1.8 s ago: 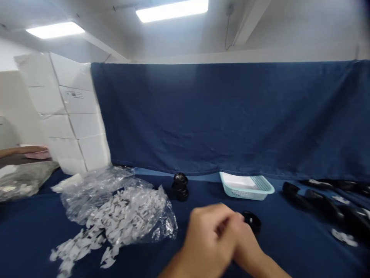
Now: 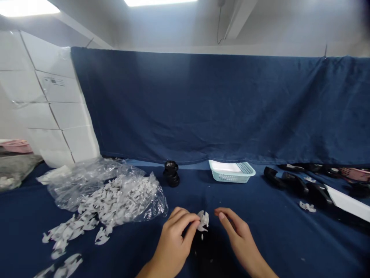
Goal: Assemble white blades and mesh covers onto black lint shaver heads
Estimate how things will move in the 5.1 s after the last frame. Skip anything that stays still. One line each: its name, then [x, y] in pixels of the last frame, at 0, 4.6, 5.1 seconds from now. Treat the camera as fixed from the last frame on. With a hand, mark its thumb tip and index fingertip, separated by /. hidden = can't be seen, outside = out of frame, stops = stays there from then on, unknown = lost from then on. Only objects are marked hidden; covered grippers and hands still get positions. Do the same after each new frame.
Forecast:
white round blade piece: [203, 221] [202, 243] [201, 246]
left hand: [197, 222]/[202, 225] [199, 237]/[203, 231] [201, 236]/[202, 232]

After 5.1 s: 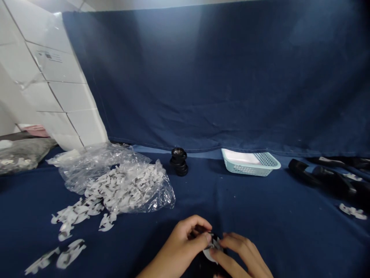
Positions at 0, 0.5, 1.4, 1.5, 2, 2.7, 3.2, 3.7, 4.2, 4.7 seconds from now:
white round blade piece: [213, 249] [218, 248] [222, 248] [222, 248] [224, 244] [229, 248] [231, 245] [233, 242] [236, 244] [233, 245]
black lint shaver body: [207, 261] [209, 256] [204, 246] [204, 246] [204, 248] [206, 249] [209, 245] [214, 243] stops
left hand: [212, 237]/[214, 232] outside/[217, 227] [212, 275]/[217, 230] [213, 274]/[216, 226] [208, 267]/[215, 222] [214, 248]/[214, 222] [215, 244]/[214, 220] [222, 254]/[217, 221] [223, 259]/[217, 221] [221, 253]/[217, 220]

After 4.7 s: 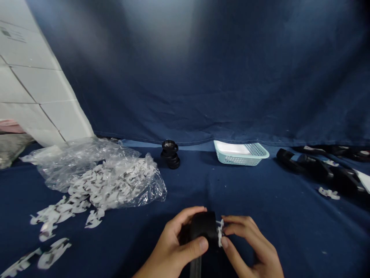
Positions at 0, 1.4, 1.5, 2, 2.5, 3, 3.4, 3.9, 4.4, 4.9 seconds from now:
white round blade piece: [220, 232] [213, 234] [213, 237] [213, 239] [214, 240] [216, 240] stops
black lint shaver body: [202, 235] [193, 247] [194, 248] [189, 246] [190, 244] [192, 243] [195, 242] [197, 242] [200, 241] [196, 244]
left hand: [208, 242]/[206, 210] [197, 215]/[208, 224] [198, 216]/[209, 223] [197, 220]/[205, 218] [197, 218]/[203, 217] [198, 220]/[204, 216] [200, 220]/[204, 215] [201, 222]/[202, 216] [203, 232]/[198, 217] [197, 220]/[203, 215]
right hand: [225, 239]/[222, 238] [220, 242]/[217, 232] [220, 244]/[219, 238] [220, 244]/[216, 243] [224, 241]/[219, 244] [225, 240]/[219, 245] [225, 240]/[218, 241] [225, 242]/[219, 243] [226, 241]/[222, 248] [228, 244]/[222, 244]

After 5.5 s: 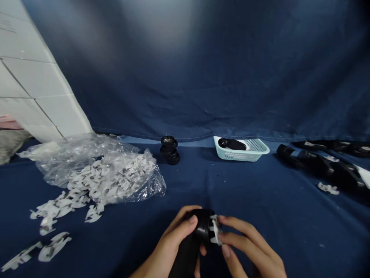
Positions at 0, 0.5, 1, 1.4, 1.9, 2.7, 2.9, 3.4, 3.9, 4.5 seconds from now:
left hand: [195, 213]/[204, 210] [196, 216]/[202, 210] [195, 215]/[203, 212] [194, 215]/[203, 213] [198, 221]/[202, 211] [195, 217]/[203, 210] [196, 217]/[203, 209] [199, 222]/[201, 210] [195, 216]/[204, 212] [195, 216]/[204, 212]
right hand: [228, 243]/[219, 240] [224, 242]/[218, 240] [224, 245]/[217, 234] [228, 240]/[217, 231] [225, 240]/[220, 229] [225, 231]/[220, 232] [226, 233]/[221, 237] [228, 237]/[223, 238] [228, 235]/[225, 232] [231, 235]/[219, 234]

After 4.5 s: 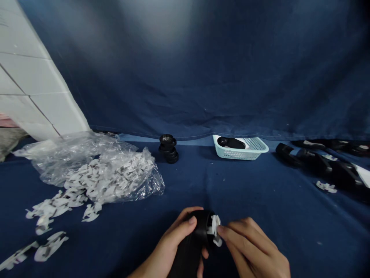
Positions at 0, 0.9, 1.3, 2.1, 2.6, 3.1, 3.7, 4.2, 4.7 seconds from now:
white round blade piece: [216, 230] [219, 230] [219, 228] [220, 229] [221, 230] [223, 227] [208, 239] [216, 250] [180, 256]
black lint shaver body: [193, 241] [196, 241] [199, 240] [207, 240] [201, 244] [191, 254] stops
left hand: [193, 215]/[203, 211] [193, 215]/[203, 210] [195, 217]/[204, 212] [212, 263]/[206, 213] [213, 261]/[212, 215] [202, 247]/[202, 197] [209, 265]/[212, 225] outside/[217, 231] [200, 244]/[211, 235]

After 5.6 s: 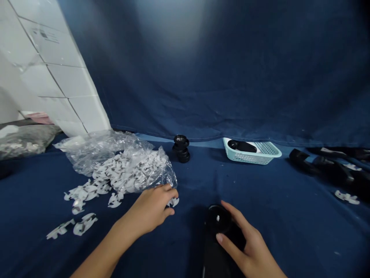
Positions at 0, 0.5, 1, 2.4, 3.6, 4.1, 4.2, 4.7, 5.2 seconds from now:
white round blade piece: [173, 201] [217, 227] [217, 227] [220, 226] [222, 228] [223, 229] [224, 228] [223, 227] [221, 225]
black lint shaver body: [219, 234] [221, 246] [212, 247] [215, 249] [218, 250] [219, 252] [219, 252] [217, 247] [216, 245]
left hand: [171, 209]/[177, 202] [215, 239]/[225, 233] [212, 226]/[225, 235] [208, 222]/[218, 233] [218, 223]/[224, 227] [220, 221]/[220, 239] [219, 220]/[220, 239] [204, 221]/[218, 243] [208, 215]/[222, 228]
right hand: [222, 233]/[221, 203] [220, 242]/[220, 206] [218, 247]/[217, 209] [220, 246]/[221, 203] stops

